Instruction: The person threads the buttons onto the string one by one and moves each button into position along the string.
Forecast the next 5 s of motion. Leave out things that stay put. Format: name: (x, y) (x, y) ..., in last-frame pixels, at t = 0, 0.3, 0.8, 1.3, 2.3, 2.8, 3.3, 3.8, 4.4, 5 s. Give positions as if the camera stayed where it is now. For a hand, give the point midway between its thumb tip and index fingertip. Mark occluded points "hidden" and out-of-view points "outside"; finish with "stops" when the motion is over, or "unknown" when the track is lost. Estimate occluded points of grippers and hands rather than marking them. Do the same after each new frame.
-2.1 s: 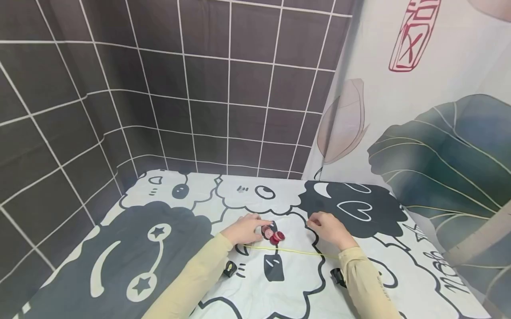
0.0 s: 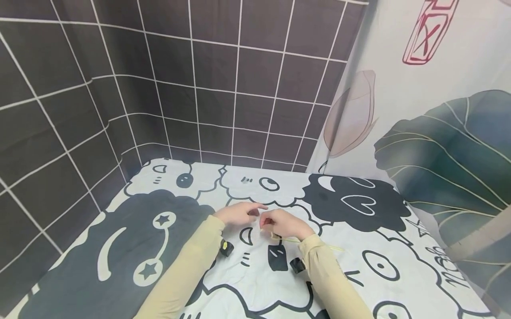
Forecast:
translucent brownish button: hidden hidden hidden (261, 222) (279, 198) (280, 198) stops
left hand: (263, 214) (266, 217) (273, 225) (269, 228) (284, 201) stops
right hand: (266, 229) (273, 224) (284, 220) (286, 220) (292, 201) (292, 202) (289, 203) (288, 203) (289, 201) (286, 198)

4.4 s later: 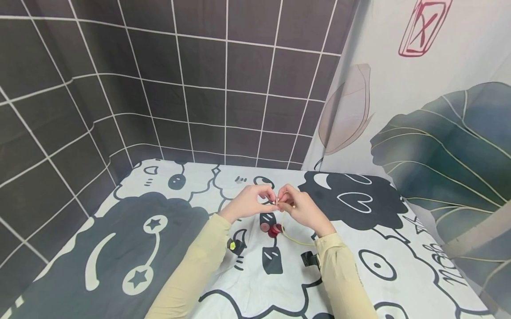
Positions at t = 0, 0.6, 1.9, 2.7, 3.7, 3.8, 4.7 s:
yellow string: (292, 239) (293, 240) (303, 215) (283, 212) (274, 216) (274, 216) (277, 220)
translucent brownish button: (275, 201) (277, 202) (290, 204) (303, 214) (315, 221) (315, 221) (320, 229)
left hand: (279, 206) (279, 205) (263, 204) (248, 211) (229, 210) (229, 210) (234, 212)
right hand: (282, 202) (279, 199) (296, 205) (308, 213) (321, 220) (321, 222) (326, 229)

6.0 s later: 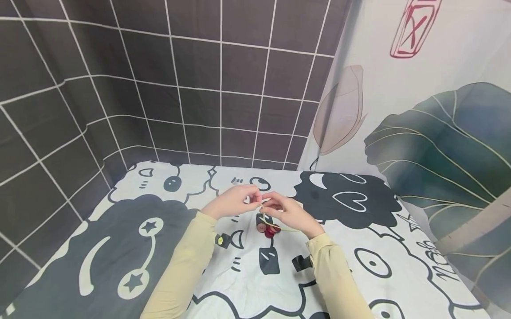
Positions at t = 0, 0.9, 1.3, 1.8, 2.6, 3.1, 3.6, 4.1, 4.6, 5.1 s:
yellow string: (278, 227) (288, 231) stops
pale pink button: (261, 228) (262, 227) (262, 226) (259, 221) (265, 205) (269, 204) (270, 205) (271, 206) (274, 204) (275, 205)
left hand: (261, 205) (268, 227) (265, 231) (263, 231) (271, 208) (273, 207) (273, 208) (274, 208) (277, 207) (278, 210)
right hand: (264, 206) (278, 210) (281, 211) (281, 214) (282, 215) (283, 211) stops

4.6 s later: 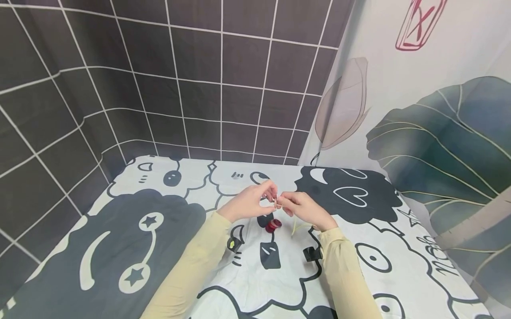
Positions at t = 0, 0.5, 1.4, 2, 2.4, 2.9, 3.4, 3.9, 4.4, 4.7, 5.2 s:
yellow string: (294, 228) (293, 229) (287, 223) (278, 202) (275, 204) (274, 207) (273, 208) (272, 207) (277, 214) (284, 215) (298, 216)
pale pink button: (275, 200) (277, 201) (282, 203) (298, 209) (307, 215) (310, 218) (312, 217) (310, 215) (310, 220) stops
left hand: (278, 203) (279, 206) (269, 200) (254, 192) (243, 194) (239, 198) (235, 196) (238, 193) (259, 194) (273, 193) (283, 207)
right hand: (281, 206) (281, 206) (287, 205) (306, 212) (315, 218) (318, 221) (320, 220) (319, 216) (290, 192) (273, 193) (288, 197)

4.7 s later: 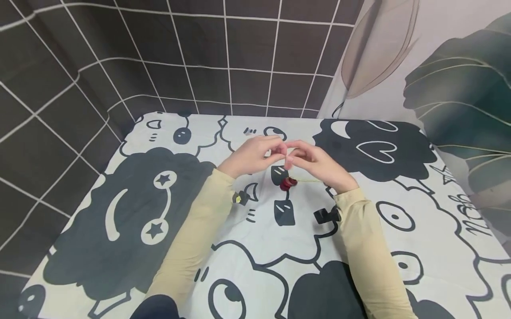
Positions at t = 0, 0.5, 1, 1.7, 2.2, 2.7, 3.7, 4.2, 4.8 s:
yellow string: (299, 180) (315, 180) (318, 183) (318, 184) (319, 185) (317, 187) (317, 189) stops
dark red button: (291, 182) (291, 182) (287, 188) (282, 175) (281, 161) (282, 161) (284, 165) stops
left hand: (287, 156) (299, 171) (295, 195) (291, 174) (290, 163) (291, 163) (293, 168) (295, 173) (297, 173)
right hand: (288, 155) (304, 160) (305, 163) (306, 165) (304, 168) (302, 173) (302, 175) (301, 175) (296, 175)

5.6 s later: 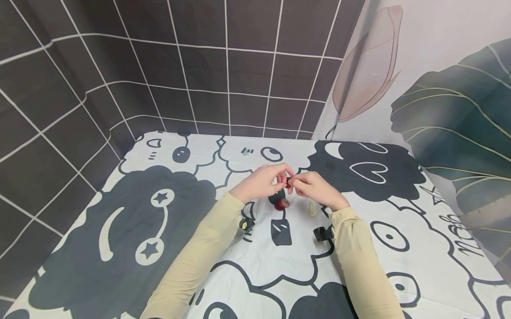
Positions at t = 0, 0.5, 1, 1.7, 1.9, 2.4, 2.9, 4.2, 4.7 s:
yellow string: (312, 208) (311, 203) (308, 194) (288, 178) (288, 177) (287, 178) (288, 178) (285, 193) (292, 195)
dark red button: (289, 183) (292, 180) (301, 180) (311, 184) (313, 186) (320, 192) (321, 193) hidden hidden
left hand: (292, 180) (286, 184) (279, 178) (263, 165) (260, 164) (255, 164) (256, 166) (273, 170) (278, 169)
right hand: (295, 187) (302, 184) (310, 182) (319, 187) (322, 190) (329, 194) (329, 196) (281, 174) (284, 178)

